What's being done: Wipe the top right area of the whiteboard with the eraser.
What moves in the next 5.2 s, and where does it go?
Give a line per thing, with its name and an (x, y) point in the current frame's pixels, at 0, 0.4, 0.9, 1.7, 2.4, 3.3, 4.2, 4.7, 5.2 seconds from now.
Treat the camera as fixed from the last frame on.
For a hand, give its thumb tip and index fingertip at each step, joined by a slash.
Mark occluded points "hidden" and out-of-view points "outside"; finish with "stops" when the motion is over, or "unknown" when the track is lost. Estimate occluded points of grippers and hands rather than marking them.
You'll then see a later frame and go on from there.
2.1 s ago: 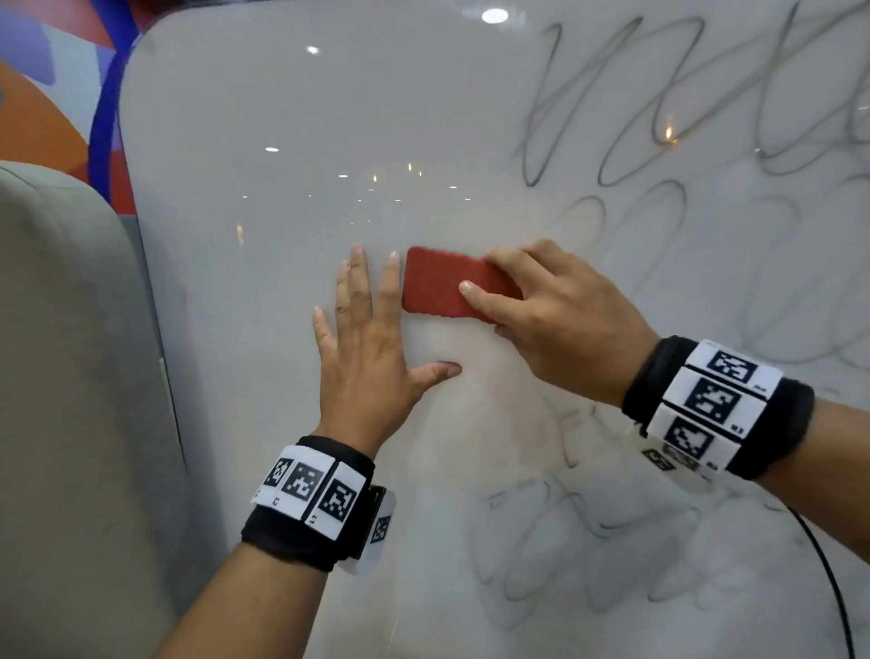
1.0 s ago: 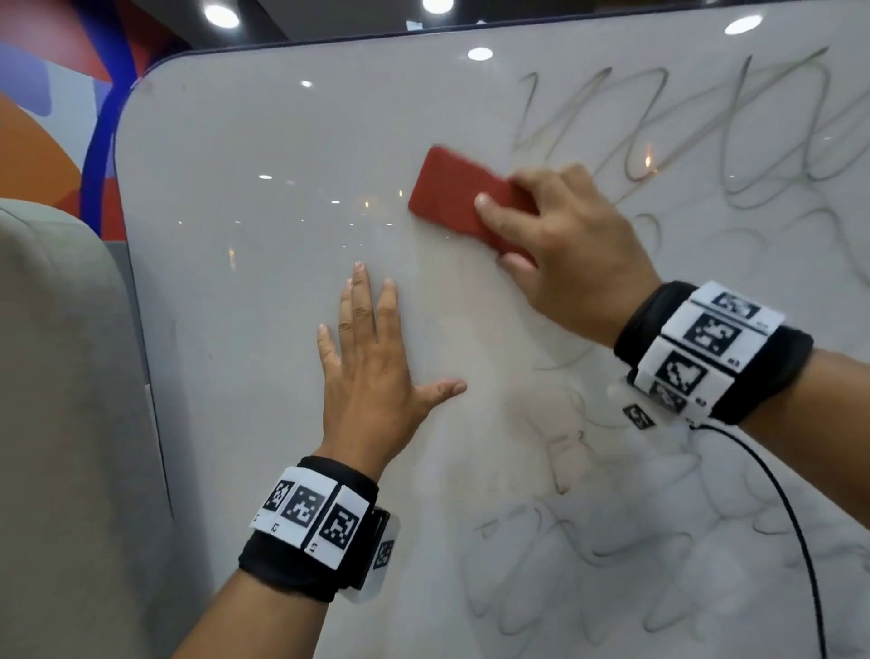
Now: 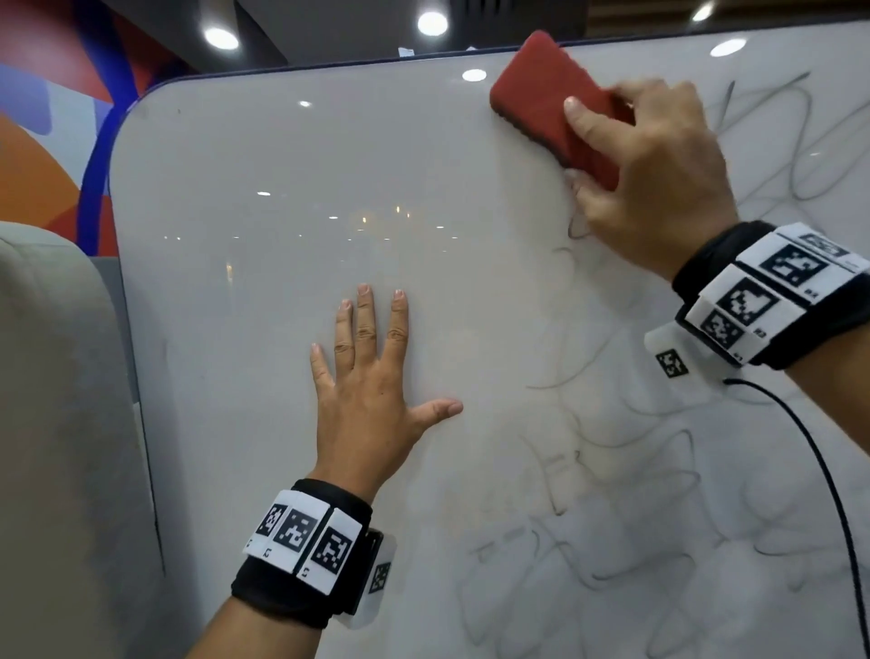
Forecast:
red whiteboard eraser: (563, 111) (556, 119) (563, 150) (570, 194) (527, 348) (527, 413) (501, 464) (455, 523) (434, 498)
left hand: (464, 398)/(392, 292) (464, 398)/(392, 292) (461, 400)/(394, 298) (459, 401)/(396, 308) (444, 431)/(394, 357) (421, 451)/(390, 386) (397, 464)/(384, 406) (485, 516)/(427, 466) (449, 514)/(426, 468)
right hand: (575, 175)/(580, 106) (580, 177)/(574, 110) (587, 208)/(583, 142) (587, 251)/(584, 191) (565, 383)/(546, 343) (545, 450)/(543, 416) (520, 498)/(519, 466) (488, 590)/(459, 543) (531, 547)/(556, 468)

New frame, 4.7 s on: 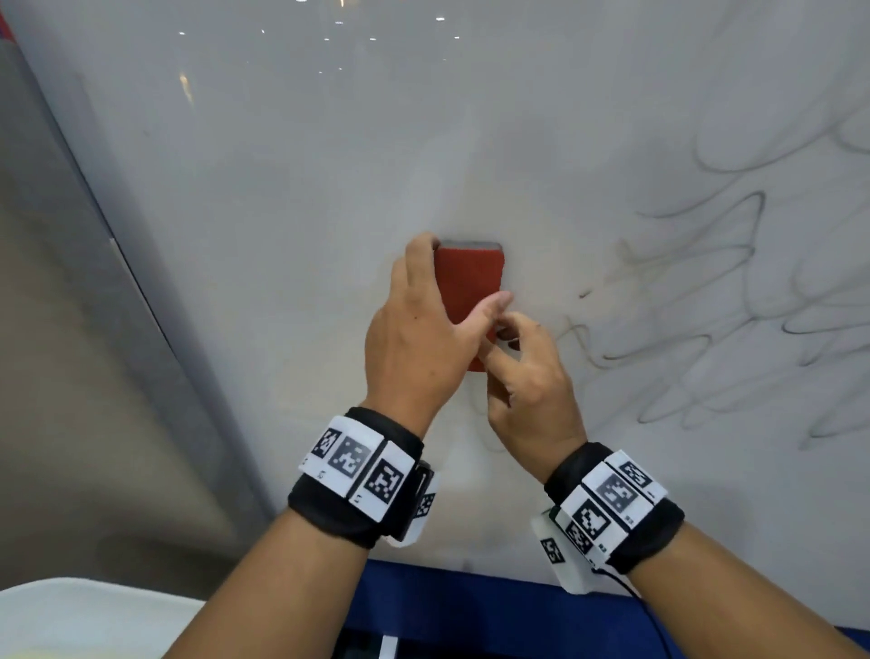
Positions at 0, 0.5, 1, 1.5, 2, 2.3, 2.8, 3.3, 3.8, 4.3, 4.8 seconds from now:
red whiteboard eraser: (469, 303) (446, 279) (451, 334) (455, 377) (466, 385) (471, 381) (493, 363) (488, 385) (463, 372) (458, 396) (446, 404)
left hand: (504, 291)/(439, 242) (462, 296)/(438, 245) (462, 344)/(471, 304) (465, 387)/(482, 349) (477, 390)/(489, 353) (478, 394)/(480, 352) (499, 371)/(518, 332) (488, 388)/(518, 356) (476, 387)/(472, 341) (482, 407)/(435, 372) (477, 400)/(415, 393)
right hand: (498, 366)/(472, 325) (545, 329)/(586, 244) (548, 332)/(582, 247) (578, 359)/(577, 276) (576, 365)/(578, 281) (579, 367)/(577, 284) (576, 374)/(576, 293) (595, 384)/(578, 296) (574, 387)/(577, 302) (568, 385)/(576, 307) (570, 391)/(572, 312)

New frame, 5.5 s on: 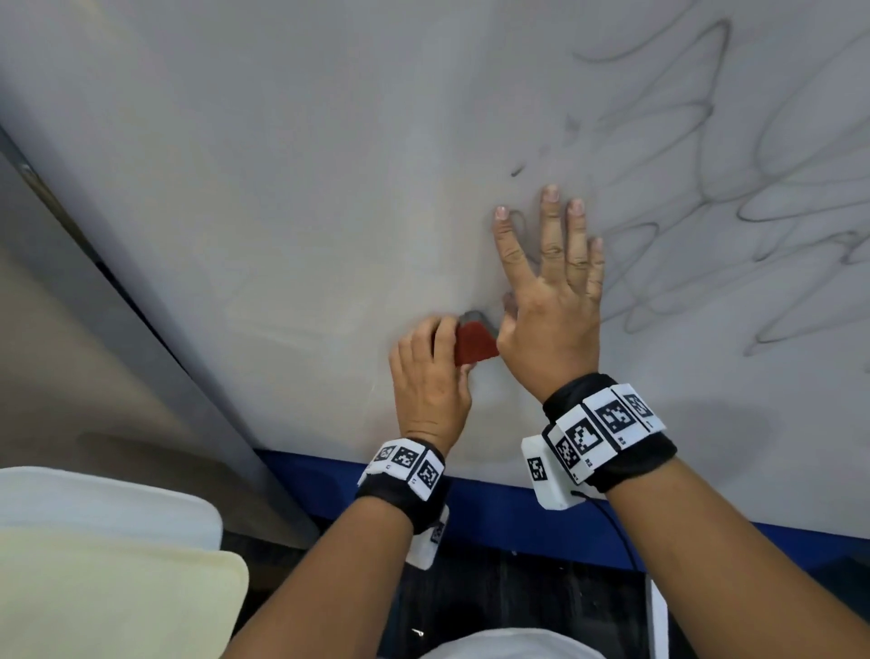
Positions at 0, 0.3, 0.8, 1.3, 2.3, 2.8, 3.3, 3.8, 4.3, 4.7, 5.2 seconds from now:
red whiteboard eraser: (449, 345) (447, 315) (460, 311) (486, 281) (494, 234) (523, 184) (541, 128) (566, 76) outside outside outside
left hand: (466, 370)/(453, 318) (447, 337)/(479, 296) (415, 309)/(391, 205) (407, 318)/(390, 210) (443, 273)/(389, 138) (462, 225)/(395, 65) (472, 216)/(397, 50) (469, 218)/(398, 47) (497, 162)/outside (494, 164)/outside (521, 133)/outside
right hand: (526, 307)/(510, 209) (512, 343)/(520, 258) (468, 345)/(498, 312) (477, 317)/(515, 282) (486, 271)/(533, 220) (508, 225)/(536, 148) (521, 174)/(556, 85) (550, 135)/(576, 36) (576, 56)/outside (593, 27)/outside (613, 17)/outside

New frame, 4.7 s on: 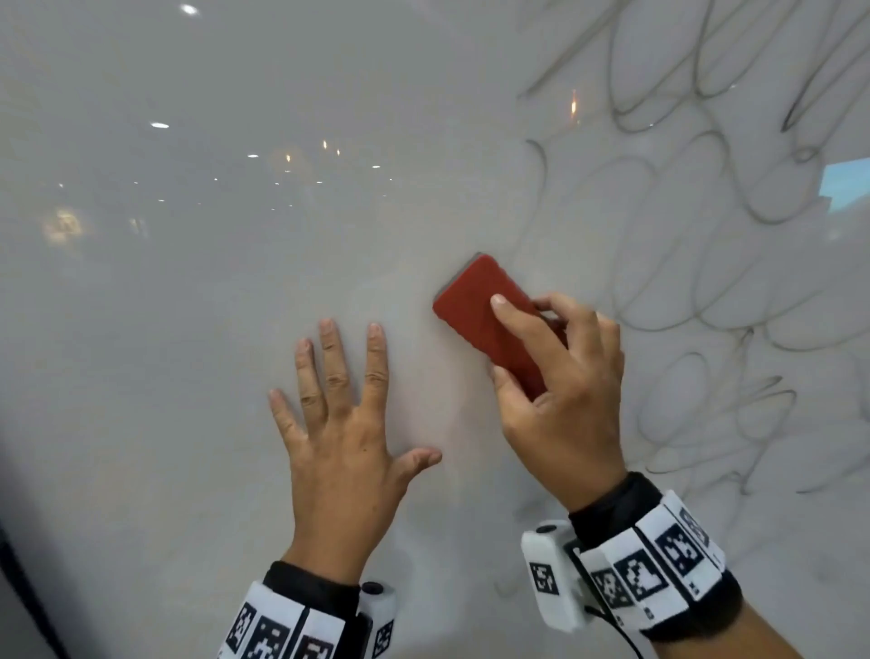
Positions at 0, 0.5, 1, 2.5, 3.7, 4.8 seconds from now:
red whiteboard eraser: (500, 326) (502, 320) (487, 338) (455, 69) outside outside
left hand: (444, 456)/(368, 331) (463, 433)/(390, 286) (452, 428)/(389, 289) (422, 290)/(369, 106) (442, 274)/(367, 136) (531, 263)/(479, 74)
right hand: (500, 370)/(500, 305) (511, 366)/(503, 299) (497, 387)/(483, 325) (498, 143)/(460, 53) (573, 78)/outside (668, 11)/outside

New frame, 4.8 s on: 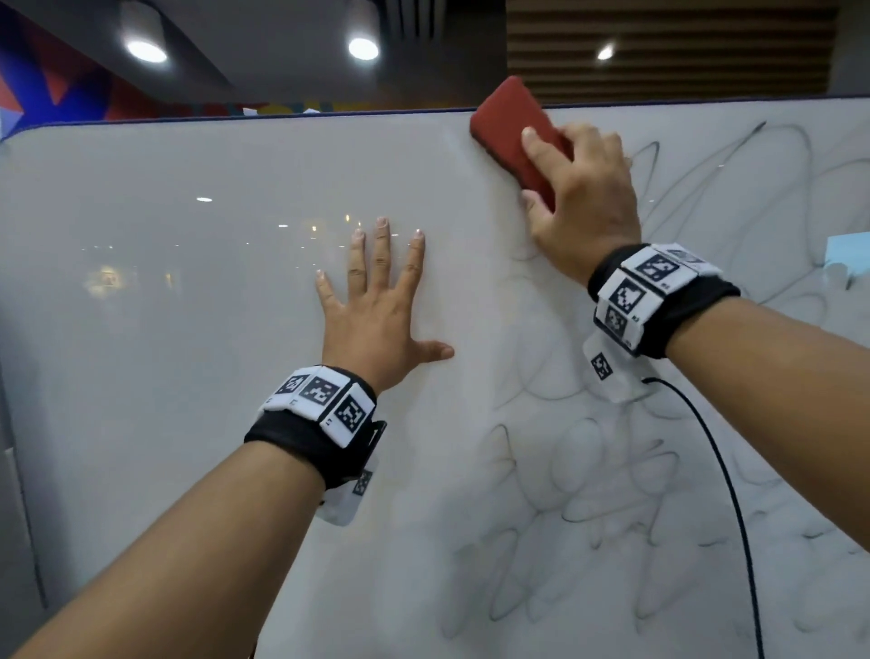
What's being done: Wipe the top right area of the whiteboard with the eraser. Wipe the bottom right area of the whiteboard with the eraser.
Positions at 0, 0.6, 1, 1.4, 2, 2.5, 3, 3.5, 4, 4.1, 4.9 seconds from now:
red whiteboard eraser: (525, 143) (494, 208) (482, 241) (474, 294) (488, 328) (473, 416) (468, 457) (464, 458) (471, 486) (473, 508) (476, 548)
left hand: (455, 346)/(412, 230) (457, 344)/(413, 234) (458, 344)/(413, 240) (454, 350)/(406, 256) (447, 386)/(391, 308) (440, 433)/(385, 358) (426, 460)/(403, 405) (464, 505)/(439, 430) (448, 537)/(448, 470) (446, 547)/(459, 485) (452, 593)/(459, 526)
right hand: (529, 196)/(539, 133) (522, 256)/(504, 202) (503, 291)/(493, 235) (484, 346)/(484, 292) (503, 373)/(500, 328) (495, 455)/(486, 418) (455, 511)/(470, 466) (503, 511)/(506, 462) (510, 540)/(533, 470) (510, 546)/(534, 475) (544, 559)/(536, 480)

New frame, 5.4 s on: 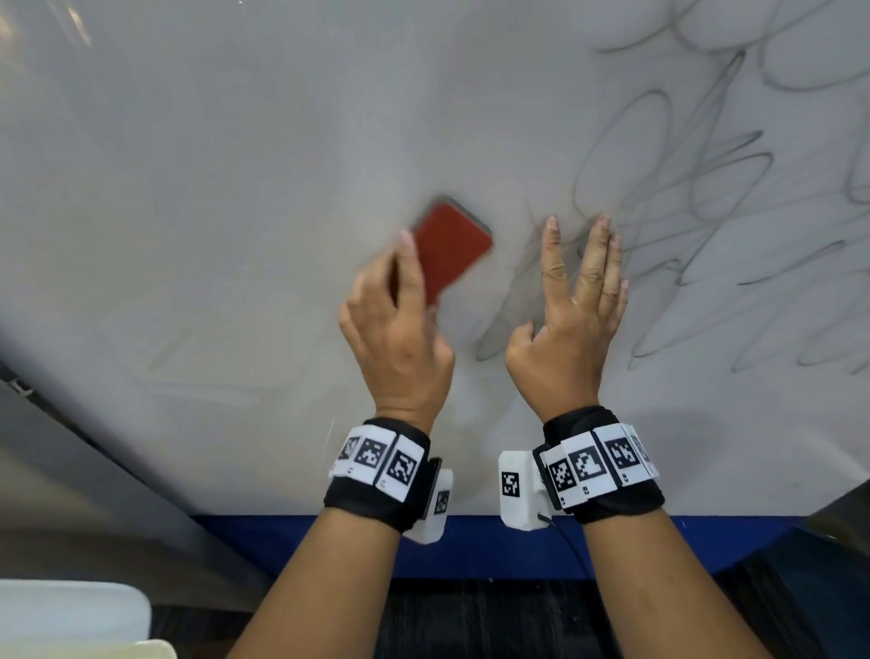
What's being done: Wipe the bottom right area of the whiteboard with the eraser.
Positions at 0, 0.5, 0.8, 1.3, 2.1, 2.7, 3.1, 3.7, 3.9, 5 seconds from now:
red whiteboard eraser: (438, 254) (448, 265) (424, 289) (402, 310) (411, 342) (448, 324) (453, 324) (464, 354) (452, 329) (475, 321)
left hand: (428, 319)/(400, 238) (432, 327)/(412, 251) (418, 340)/(389, 273) (406, 350)/(360, 300) (424, 375)/(380, 336) (439, 368)/(417, 310) (433, 368)/(426, 304) (433, 378)/(457, 330) (425, 362)/(431, 307) (440, 337)/(477, 279)
right hand: (535, 334)/(560, 222) (543, 341)/(563, 226) (544, 340)/(564, 227) (538, 340)/(563, 228) (537, 339)/(563, 234) (538, 337)/(562, 235) (541, 339)/(558, 239) (534, 290)/(554, 239) (541, 288)/(556, 240) (487, 360)/(510, 304)

